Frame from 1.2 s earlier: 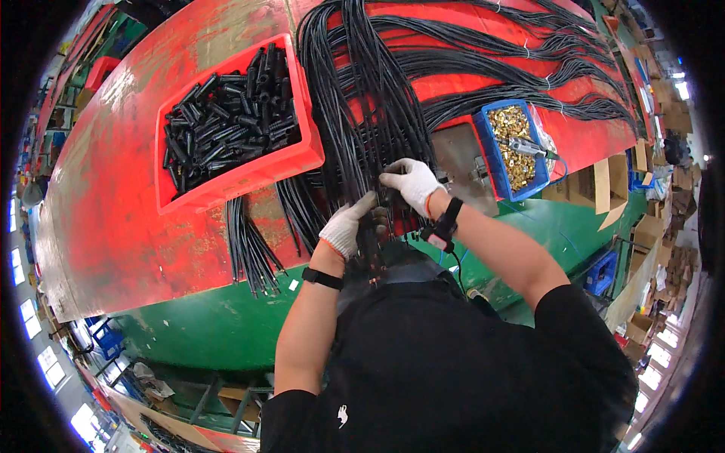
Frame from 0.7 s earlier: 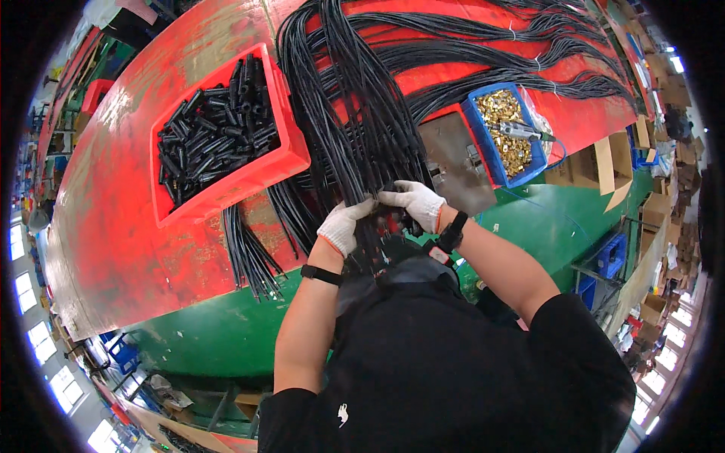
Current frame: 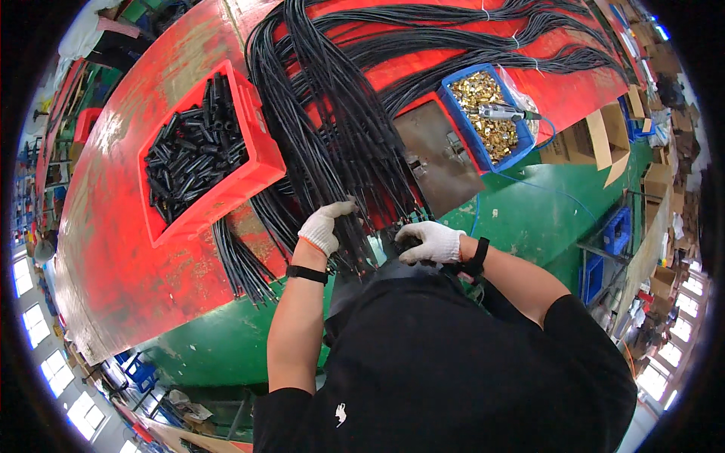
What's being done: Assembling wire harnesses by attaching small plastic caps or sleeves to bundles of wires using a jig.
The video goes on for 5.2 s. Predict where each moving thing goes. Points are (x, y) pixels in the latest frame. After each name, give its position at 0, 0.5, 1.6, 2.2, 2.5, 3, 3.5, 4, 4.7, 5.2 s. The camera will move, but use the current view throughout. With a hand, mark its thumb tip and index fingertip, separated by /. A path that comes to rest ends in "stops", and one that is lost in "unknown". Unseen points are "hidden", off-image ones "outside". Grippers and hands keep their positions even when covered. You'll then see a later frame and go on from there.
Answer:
handful of black plastic sleeves: (415, 249) (420, 257) (373, 183) (386, 219) (404, 228) (419, 252) (390, 222) (383, 197) (420, 248) (413, 246)
left hand: (351, 205)/(354, 201) (358, 200)/(358, 198) (334, 200)/(344, 203) (352, 201)/(354, 197) (349, 206)/(352, 200) (359, 202)/(354, 196) (350, 200)/(352, 197) (344, 210)/(347, 206) (361, 196)/(360, 191) (363, 196)/(361, 190)
right hand: (403, 261)/(399, 244) (419, 272)/(415, 255) (352, 166)/(350, 163) (367, 213)/(367, 200) (385, 228)/(384, 217) (417, 265)/(411, 248) (372, 221)/(371, 213) (365, 189)/(356, 184) (411, 257)/(405, 239) (397, 248)/(391, 237)

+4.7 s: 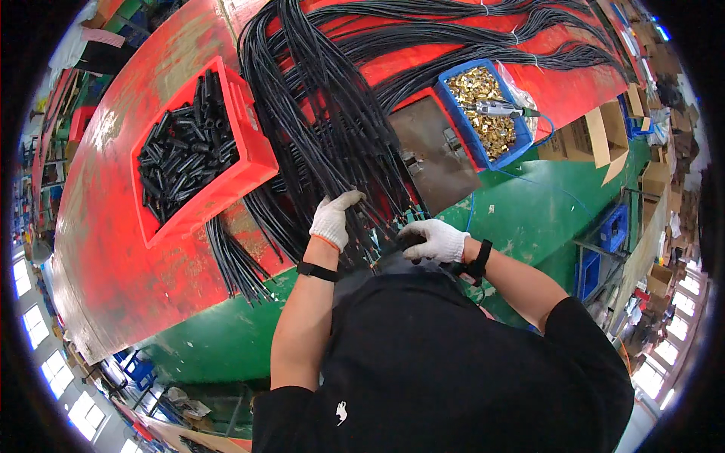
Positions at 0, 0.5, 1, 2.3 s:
handful of black plastic sleeves: (416, 247) (408, 245) (354, 172) (411, 243)
left hand: (356, 194)/(355, 188) (358, 194)/(355, 187) (335, 199)/(341, 202) (358, 197)/(353, 191)
right hand: (406, 256)/(400, 237) (392, 247)/(386, 235) (330, 163)/(336, 157) (405, 258)/(398, 236)

